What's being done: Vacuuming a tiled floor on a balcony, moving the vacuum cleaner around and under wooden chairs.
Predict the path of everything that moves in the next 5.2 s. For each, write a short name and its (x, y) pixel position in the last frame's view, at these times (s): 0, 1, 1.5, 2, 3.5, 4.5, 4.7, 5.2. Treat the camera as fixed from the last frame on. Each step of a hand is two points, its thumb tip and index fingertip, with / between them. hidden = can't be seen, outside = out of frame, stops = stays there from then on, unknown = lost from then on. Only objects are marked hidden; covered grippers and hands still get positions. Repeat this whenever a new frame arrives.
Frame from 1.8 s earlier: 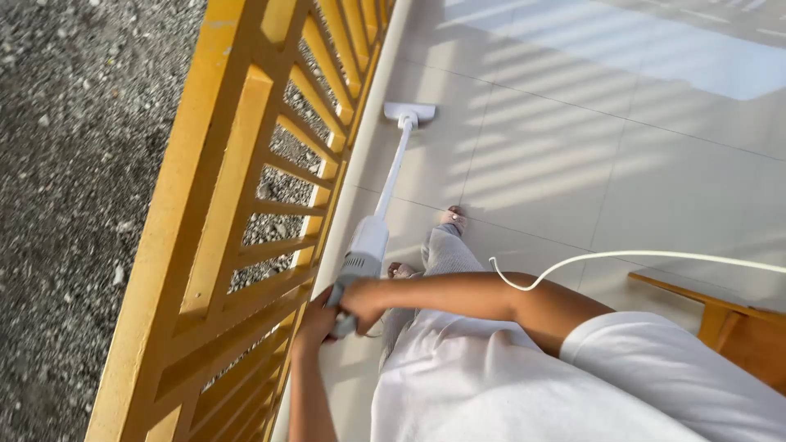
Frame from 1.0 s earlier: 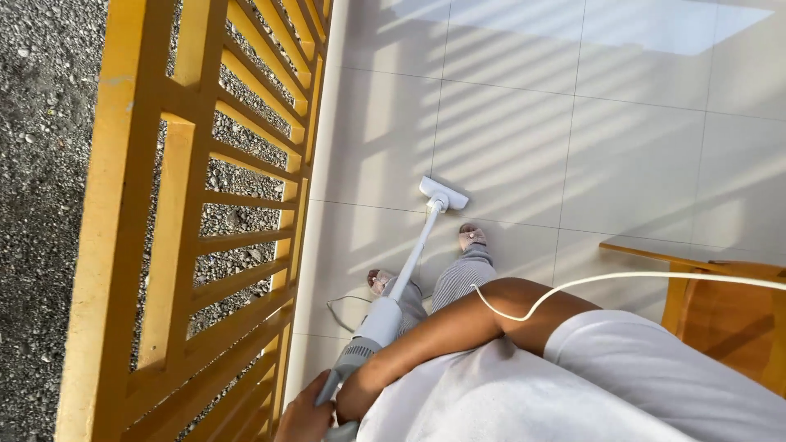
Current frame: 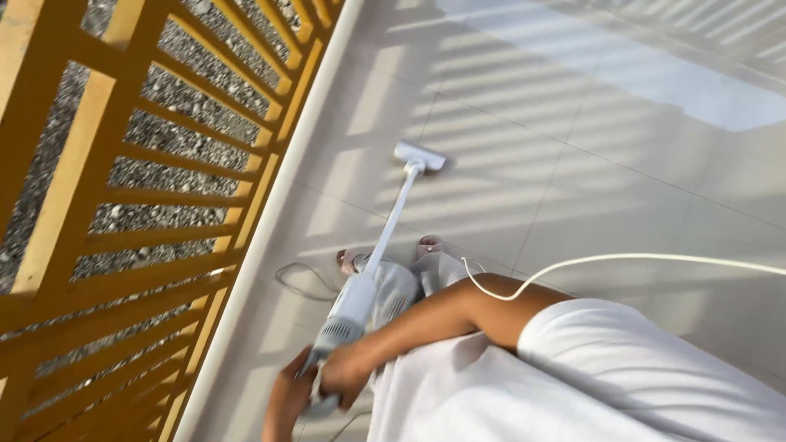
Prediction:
white corded stick vacuum cleaner: (356, 293) (403, 262) (352, 416) (468, 275) (643, 251) (694, 289) (729, 251) outside
left hand: (313, 368)/(313, 346) (386, 319)/(378, 300) outside (439, 332)/(426, 310) (612, 312)/(607, 296) (676, 364)/(654, 342) (721, 318)/(682, 291) outside
right hand: (344, 409)/(333, 398) (411, 346)/(407, 341) outside (453, 375)/(451, 352) (620, 347)/(614, 333) (716, 408)/(681, 390) (733, 354)/(704, 339) outside

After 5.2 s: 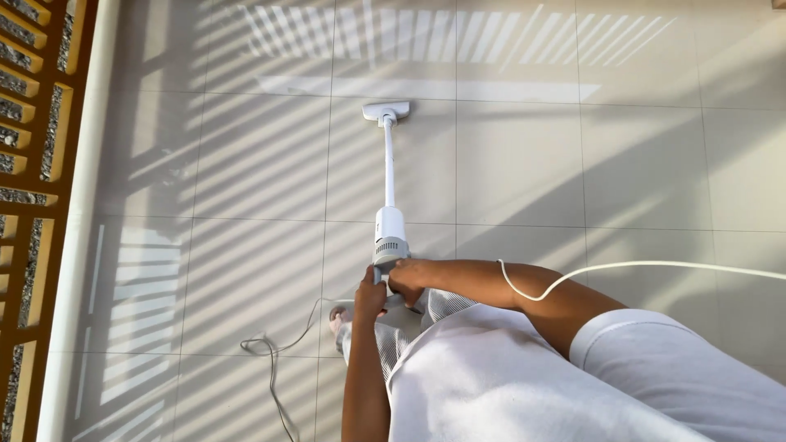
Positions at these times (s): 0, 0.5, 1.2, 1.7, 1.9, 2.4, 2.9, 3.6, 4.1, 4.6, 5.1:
white corded stick vacuum cleaner: (389, 222) (396, 343) (462, 262) (509, 194) (503, 235) (524, 165) (548, 255) (585, 359) (643, 220) (654, 216) (684, 394)
left hand: (378, 284)/(369, 264) (366, 434)/(362, 399) (448, 331)/(443, 309) (523, 251)/(499, 234) (499, 302)/(480, 286) (532, 215)/(509, 202) (547, 323)/(526, 300) outside/(555, 409) (657, 283)/(620, 259) (660, 275)/(627, 256) outside
right hand: (407, 306)/(407, 295) outside (472, 355)/(469, 349) (532, 271)/(526, 258) (530, 289)/(522, 276) (534, 251)/(527, 243) (561, 353)/(553, 338) outside (659, 306)/(651, 296) (677, 299)/(669, 286) outside

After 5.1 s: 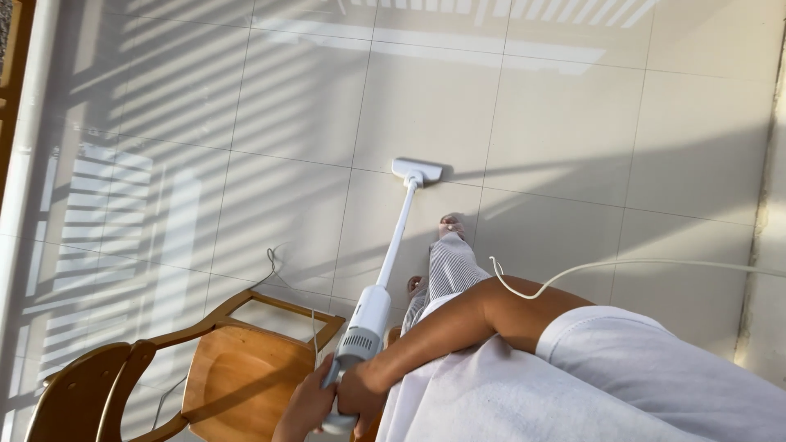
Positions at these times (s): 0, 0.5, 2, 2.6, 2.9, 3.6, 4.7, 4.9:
white corded stick vacuum cleaner: (371, 307) (410, 260) (582, 316) (663, 182) (696, 114) (699, 259) outside outside
left hand: (334, 381)/(331, 351) (369, 323)/(367, 292) (562, 409)/(542, 365) (658, 249)/(627, 228) (693, 174)/(660, 163) (703, 336)/(666, 306) outside/(775, 124) outside
right hand: (356, 437)/(363, 412) (380, 367)/(388, 351) outside/(572, 434) (662, 282)/(650, 268) (688, 201)/(685, 193) (714, 383)/(678, 366) outside outside

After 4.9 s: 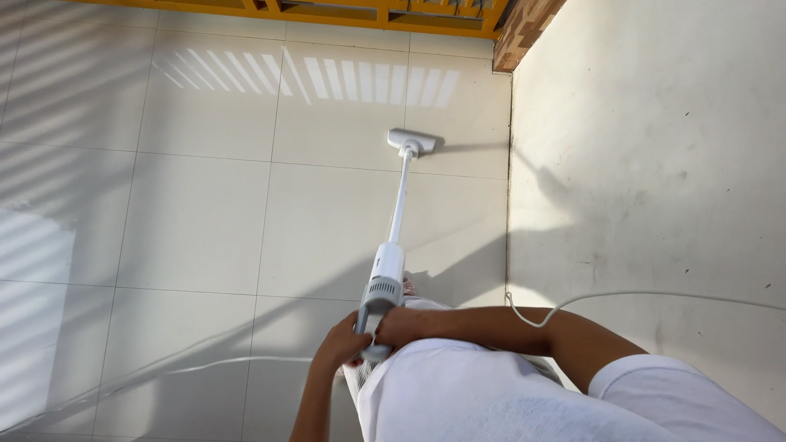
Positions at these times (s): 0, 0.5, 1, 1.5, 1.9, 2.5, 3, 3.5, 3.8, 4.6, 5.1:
white corded stick vacuum cleaner: (389, 260) (407, 230) (379, 234) (338, 331) (338, 221) (188, 342) (168, 283) (202, 133) (187, 162) (185, 99) (58, 230)
left hand: (371, 337)/(361, 314) (405, 289)/(391, 283) (368, 286)/(358, 278) (318, 418)/(326, 415) (327, 271)/(316, 257) (148, 420)/(154, 395) (143, 347)/(146, 331) (189, 182)/(187, 172) (159, 218)/(161, 211) (174, 150)/(176, 145) outside/(9, 284)
right hand: (397, 342)/(394, 326) (413, 326)/(407, 312) (379, 328)/(383, 315) outside/(352, 437) (355, 303)/(358, 291) outside/(193, 438) (163, 380)/(171, 364) (225, 209)/(228, 199) (198, 245)/(199, 238) (194, 168)/(198, 161) (46, 327)/(54, 316)

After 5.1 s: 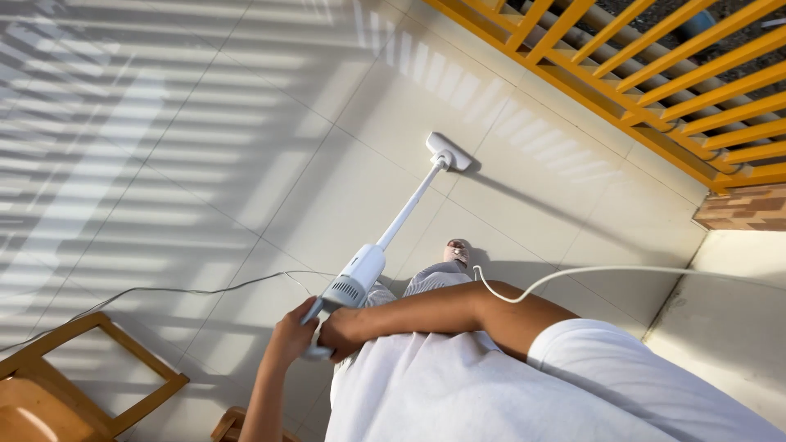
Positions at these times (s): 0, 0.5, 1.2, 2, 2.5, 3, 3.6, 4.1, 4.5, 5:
white corded stick vacuum cleaner: (365, 264) (335, 228) (399, 110) (316, 124) (321, 65) (143, 194) (163, 108) outside outside outside
left hand: (312, 316)/(312, 298) (291, 280)/(289, 264) (365, 158)/(362, 150) (273, 171)/(280, 167) (290, 110)/(291, 106) (62, 246)/(71, 239) (113, 155)/(119, 154) (215, 22)/(217, 26) (153, 31)/(159, 40) (129, 27)/(136, 38)
right hand: (336, 361)/(336, 345) (306, 316)/(310, 303) (389, 185)/(388, 175) (302, 206)/(300, 205) (305, 136)/(312, 128) (74, 291)/(96, 277) (114, 182)/(136, 177) (223, 38)/(234, 33) (163, 41)/(178, 42) (133, 31)/(145, 34)

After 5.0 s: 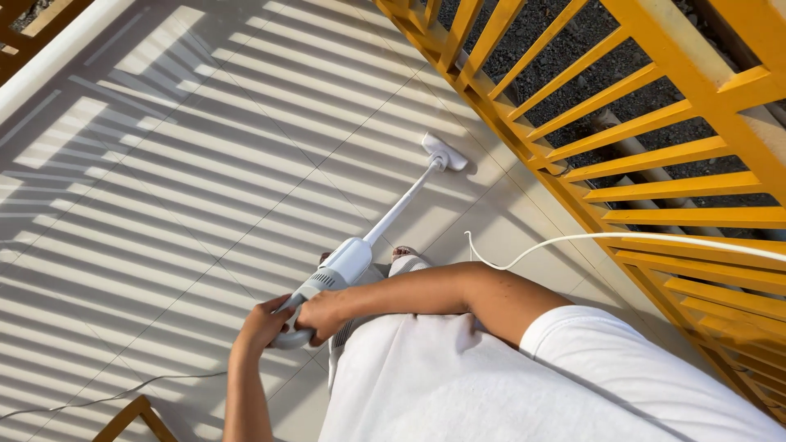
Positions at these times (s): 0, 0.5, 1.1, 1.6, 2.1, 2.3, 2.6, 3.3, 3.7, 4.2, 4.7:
white corded stick vacuum cleaner: (348, 259) (341, 205) (151, 275) (247, 161) (287, 99) (232, 126) (216, 122) (198, 54) (78, 73) outside outside
left hand: (295, 307)/(292, 297) (296, 241)/(298, 232) (74, 332)/(90, 322) (202, 201)/(208, 192) (238, 133)/(243, 130) (163, 158)/(172, 161) (144, 155)/(151, 162) (143, 83)/(153, 87) (9, 118)/(34, 128) (116, 34)/(128, 42) outside/(18, 13)
right hand: (310, 346)/(315, 332) (307, 280)/(317, 269) (89, 371)/(92, 360) (211, 234)/(221, 225) (254, 172)/(267, 161) (198, 203)/(190, 199) (180, 203)/(174, 198) (158, 121)/(167, 113) (14, 126)/(11, 128) (126, 59)/(138, 53) (13, 13)/(25, 14)

